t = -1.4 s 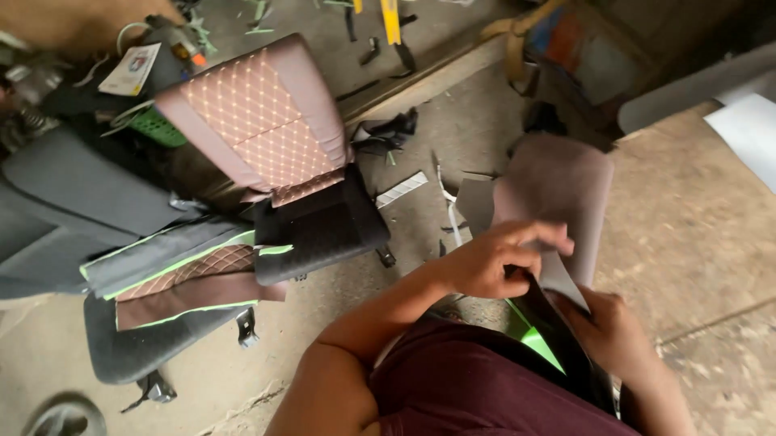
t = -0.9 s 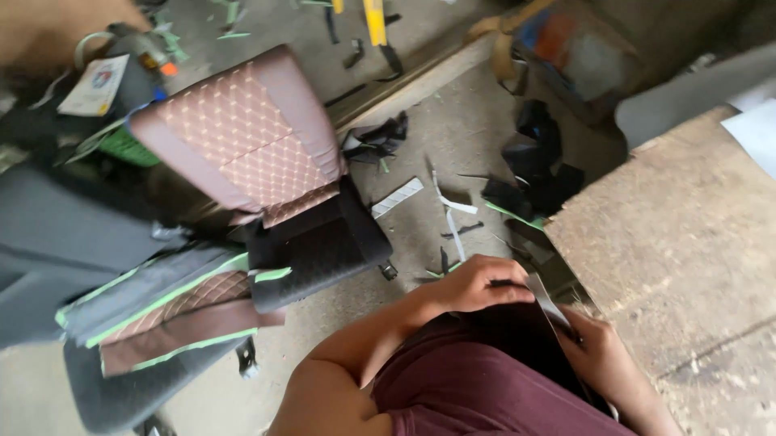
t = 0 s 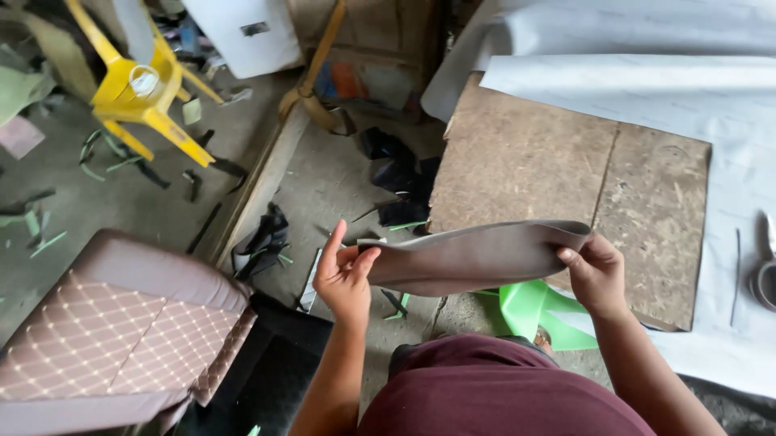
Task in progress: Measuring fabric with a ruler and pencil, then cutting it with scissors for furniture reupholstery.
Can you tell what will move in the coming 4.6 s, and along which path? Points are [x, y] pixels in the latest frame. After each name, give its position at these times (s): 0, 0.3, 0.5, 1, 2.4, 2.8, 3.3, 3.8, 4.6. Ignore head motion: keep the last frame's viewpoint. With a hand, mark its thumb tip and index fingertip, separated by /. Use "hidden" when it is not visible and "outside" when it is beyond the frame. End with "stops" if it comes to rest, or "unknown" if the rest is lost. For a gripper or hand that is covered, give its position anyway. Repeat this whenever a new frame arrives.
brown leatherette fabric piece: [473, 257] [486, 268] [490, 268] [483, 252] [668, 271] [668, 291] [636, 278] [507, 223] [621, 376]
scissors with dark maroon handles: [768, 269] [768, 269] [768, 269] [768, 269] hidden [737, 244] [688, 245] [604, 274] outside
left hand: [377, 249]/[355, 231] [390, 257]/[378, 252] [395, 255]/[383, 256] [421, 218]/[404, 202] [684, 216]/[678, 205] [680, 229]/[676, 217] [638, 237]/[633, 230] [571, 230]/[573, 229] outside
right hand: [560, 249]/[566, 243] [600, 239]/[601, 235] [608, 238]/[615, 230] [569, 243]/[575, 249] unknown

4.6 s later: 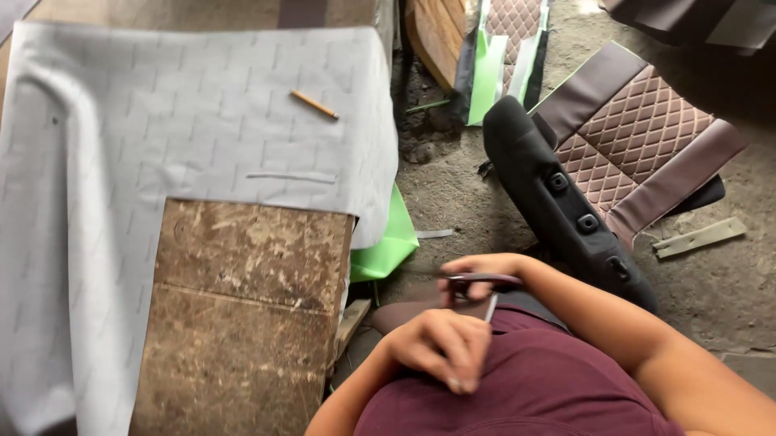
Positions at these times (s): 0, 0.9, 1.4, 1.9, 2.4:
brown leatherette fabric piece: [406, 314] [455, 287] [482, 260] [475, 267] [516, 262]
scissors with dark maroon handles: [483, 286] [546, 285] [567, 273] [558, 267] [632, 340]
left hand: [456, 389]/[466, 389] [477, 296]/[498, 272] [507, 277]/[515, 269] [511, 271]/[515, 269] [477, 177]/[482, 168]
right hand: [474, 306]/[444, 294] [508, 307]/[527, 285] [518, 272]/[551, 271] [518, 276]/[553, 272] [595, 335]/[624, 349]

